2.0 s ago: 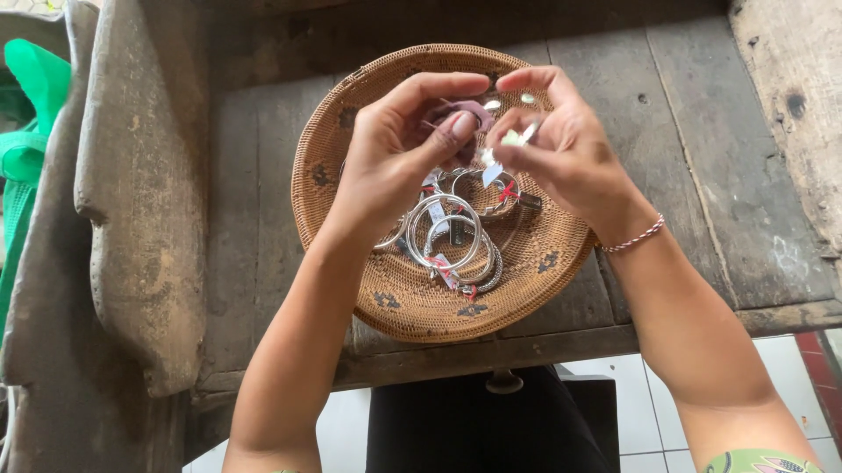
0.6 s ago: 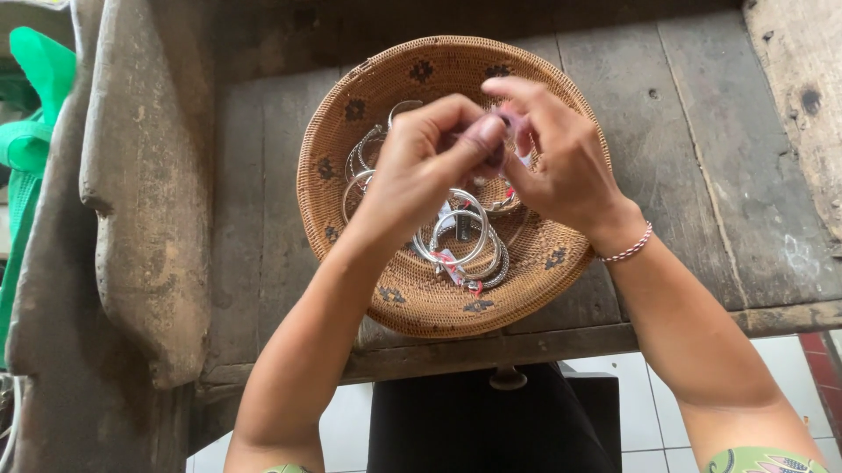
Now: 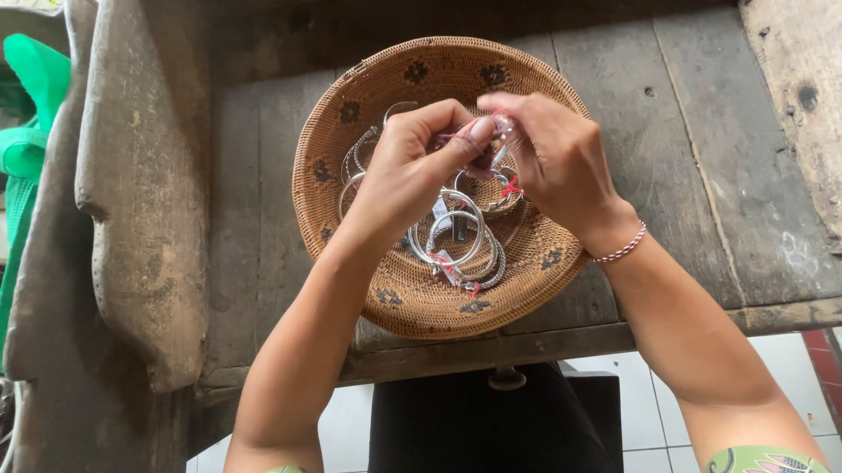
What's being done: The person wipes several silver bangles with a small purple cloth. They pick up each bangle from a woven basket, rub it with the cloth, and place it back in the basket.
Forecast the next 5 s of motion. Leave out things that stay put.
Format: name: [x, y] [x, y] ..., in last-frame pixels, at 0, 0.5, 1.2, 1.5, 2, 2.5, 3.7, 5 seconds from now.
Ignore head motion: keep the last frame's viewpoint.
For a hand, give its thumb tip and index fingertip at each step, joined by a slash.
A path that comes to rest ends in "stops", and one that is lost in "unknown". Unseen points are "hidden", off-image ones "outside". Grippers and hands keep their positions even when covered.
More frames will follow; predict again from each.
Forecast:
small purple cloth: [484, 145] [495, 141] [461, 106] [475, 121] [450, 115] [437, 104] [484, 125] [485, 148]
silver cuff bangle with ornament: [504, 129] [507, 92] [507, 91] [478, 143] [459, 157] [452, 151] [483, 142] [478, 117]
left hand: [494, 126]/[485, 155] [502, 144]/[487, 139] [483, 109]/[471, 93] [476, 122]/[471, 118] [469, 111]/[448, 121] [444, 92]/[423, 112] [509, 165]/[497, 111] [467, 161]/[495, 153]
right hand: [503, 120]/[486, 104] [555, 69]/[527, 106] [510, 113]/[503, 99] [479, 164]/[463, 136] [469, 186]/[461, 177] [478, 183]/[482, 171] [473, 157]/[478, 133] [479, 168]/[494, 93]

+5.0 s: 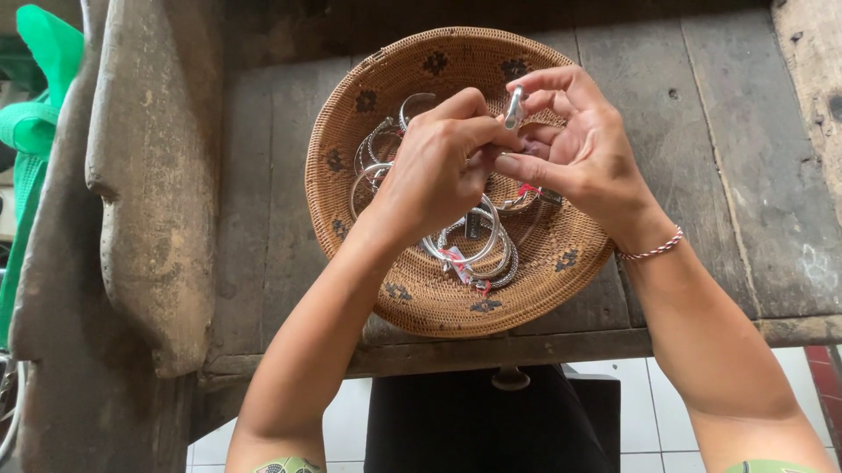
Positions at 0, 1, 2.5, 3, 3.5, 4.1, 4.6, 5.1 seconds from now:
small purple cloth: [507, 145] [505, 151] [469, 87] [465, 93] [517, 115] [518, 134] [486, 95] hidden
silver cuff bangle with ornament: [513, 113] [501, 123] [485, 115] stops
twisted silver bangle: [513, 194] [513, 194] [492, 157] [530, 111] [549, 131] [528, 153] [528, 108] [497, 143]
left hand: [486, 158]/[517, 151] [494, 156]/[486, 160] [458, 92]/[470, 87] [477, 96]/[481, 92] [535, 166]/[537, 90] [544, 146]/[534, 121] [497, 95]/[508, 82] [433, 132]/[428, 149]
right hand: [500, 165]/[520, 89] [496, 178]/[504, 98] [514, 162]/[506, 144] [553, 108]/[533, 107] [552, 105]/[523, 112] [488, 174]/[506, 148] [542, 101]/[510, 85] [504, 126]/[487, 114]

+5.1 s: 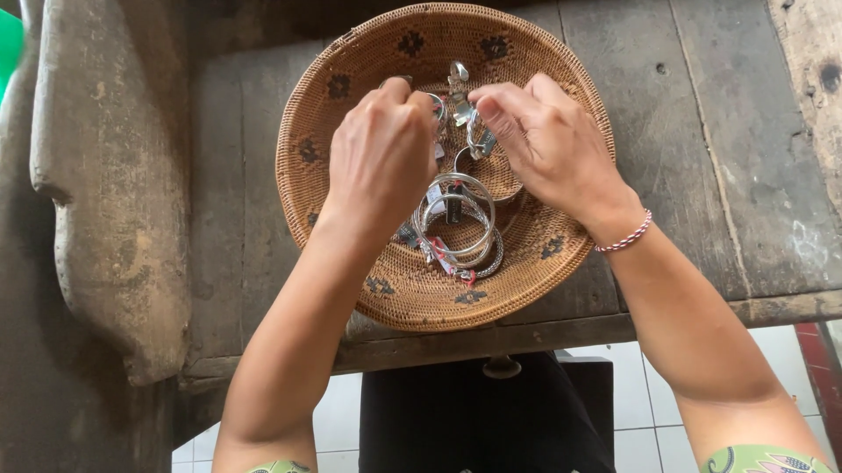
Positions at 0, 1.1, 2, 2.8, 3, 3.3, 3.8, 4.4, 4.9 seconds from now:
small purple cloth: hidden [394, 85] [432, 59] [469, 86] [472, 80] [426, 73] [487, 98] [431, 78] [416, 78]
twisted silver bangle: [482, 129] [469, 147] stops
set of smooth silver bangles: [455, 213] [435, 79] [460, 101] [471, 113] [471, 113] [466, 104] [484, 135] [455, 123] [454, 119]
left hand: [416, 119]/[411, 137] [432, 75]/[427, 66] [456, 93]/[450, 32] [440, 99]/[472, 58] [447, 87]/[474, 54] [434, 83]/[435, 61] [472, 107]/[477, 90] [430, 89]/[435, 71] [431, 83]/[431, 68]
right hand: [488, 110]/[472, 98] [416, 187]/[430, 30] [432, 147]/[436, 52] [435, 142]/[433, 73] [436, 141]/[440, 102] [438, 159]/[427, 90] [428, 148]/[419, 135] [416, 174]/[418, 98] [428, 135]/[425, 120]

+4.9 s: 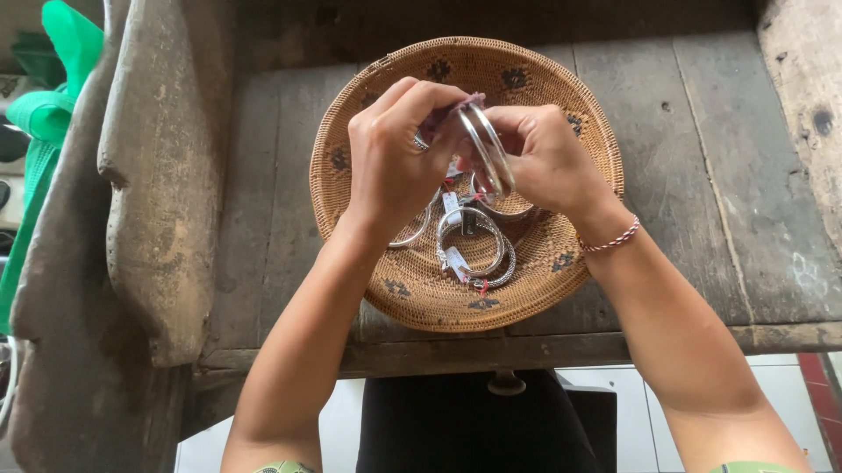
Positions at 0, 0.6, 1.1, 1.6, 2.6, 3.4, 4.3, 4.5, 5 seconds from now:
small purple cloth: [454, 110] [481, 122] [458, 112] [515, 124] [442, 95] [437, 103] stops
set of smooth silver bangles: [484, 147] [487, 161] [475, 155] [500, 163] [460, 140] [454, 147] [456, 142] [454, 134] [460, 136]
left hand: [466, 116]/[468, 102] [474, 125]/[480, 109] [479, 113]/[469, 114] [489, 140]/[512, 107] [438, 98]/[452, 83] [438, 113]/[457, 97] [433, 104]/[449, 95] [431, 92]/[441, 87] [445, 111]/[446, 91]
right hand: [458, 160]/[456, 147] [456, 167]/[482, 175] [465, 153]/[458, 152] [504, 164]/[495, 175] [477, 115]/[449, 109] [464, 209]/[462, 85] [463, 200]/[457, 91] [457, 191]/[446, 111] [467, 200]/[458, 93]

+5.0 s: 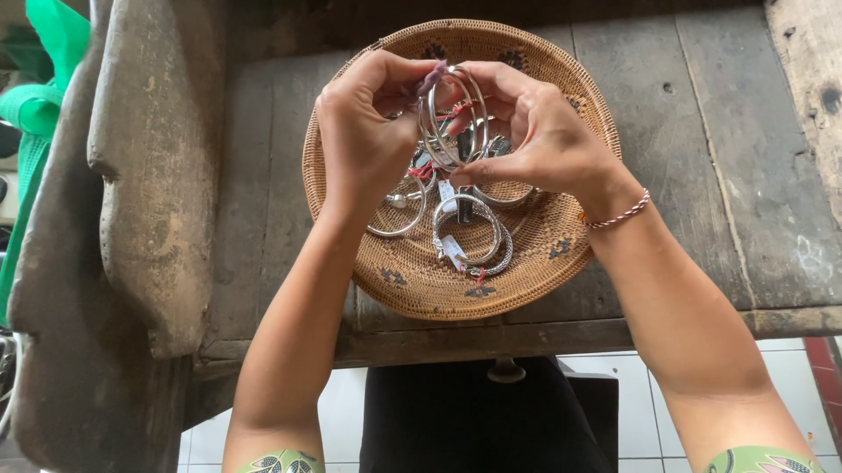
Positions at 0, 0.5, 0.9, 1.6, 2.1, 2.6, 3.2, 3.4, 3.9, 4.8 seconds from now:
small purple cloth: [426, 81] [427, 76] [429, 82] [425, 88] [434, 86] [434, 111] [447, 88] [431, 97] [446, 111] [435, 92]
set of smooth silver bangles: [453, 118] [444, 113] [452, 116] [453, 91] [444, 120] [434, 143] [440, 127] stops
left hand: [437, 93]/[437, 71] [422, 72]/[432, 66] [427, 88]/[437, 71] [439, 99]/[445, 76] [456, 82]/[424, 101] [471, 105]/[443, 96] [457, 86]/[425, 78] [464, 87]/[411, 75] [457, 112]/[432, 92] [444, 78]/[437, 77]
right hand: [461, 184]/[451, 73] [451, 164]/[444, 112] [445, 165]/[447, 107] [458, 141]/[446, 92] [453, 170]/[441, 134] [438, 202]/[435, 140] [438, 181]/[441, 143] [438, 196]/[440, 121] [440, 206]/[440, 111] [450, 207]/[435, 101]

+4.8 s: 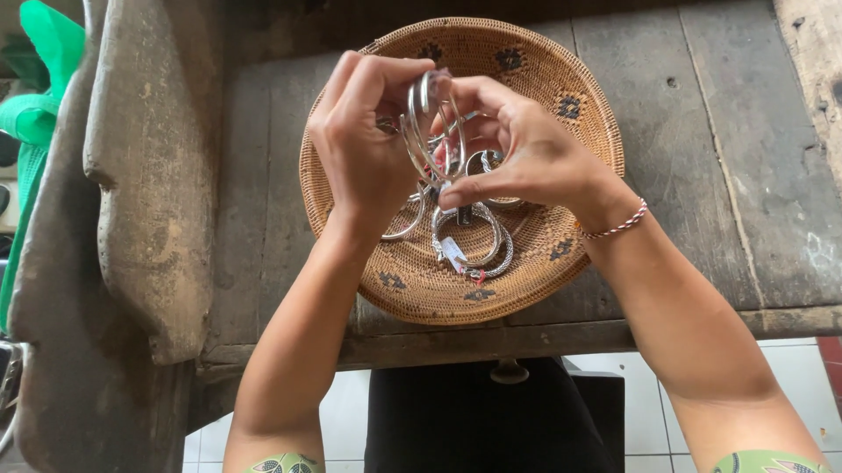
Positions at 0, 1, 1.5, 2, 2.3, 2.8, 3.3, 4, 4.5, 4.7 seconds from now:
small purple cloth: [429, 89] [428, 102] [439, 89] [454, 93] [464, 100] [473, 103] [445, 115] [435, 105] [462, 129] [461, 120]
set of smooth silver bangles: [434, 129] [435, 122] [443, 124] [458, 138] [454, 143] [458, 145] [481, 98] [451, 149] [484, 79] [482, 83]
left hand: [437, 74]/[430, 74] [471, 122]/[458, 77] [436, 82]/[430, 52] [433, 79]/[447, 64] [446, 109]/[460, 81] [450, 104]/[464, 91] [453, 110]/[446, 99] [460, 97]/[432, 105] [475, 115]/[460, 113] [479, 118]/[458, 114]
right hand: [447, 206]/[431, 98] [436, 195]/[440, 149] [479, 137]/[451, 161] [439, 160]/[471, 198] [438, 146]/[426, 140] [441, 136]/[432, 81] [483, 80]/[483, 96] [455, 120]/[441, 112] [495, 67]/[483, 66] [472, 77]/[480, 59]

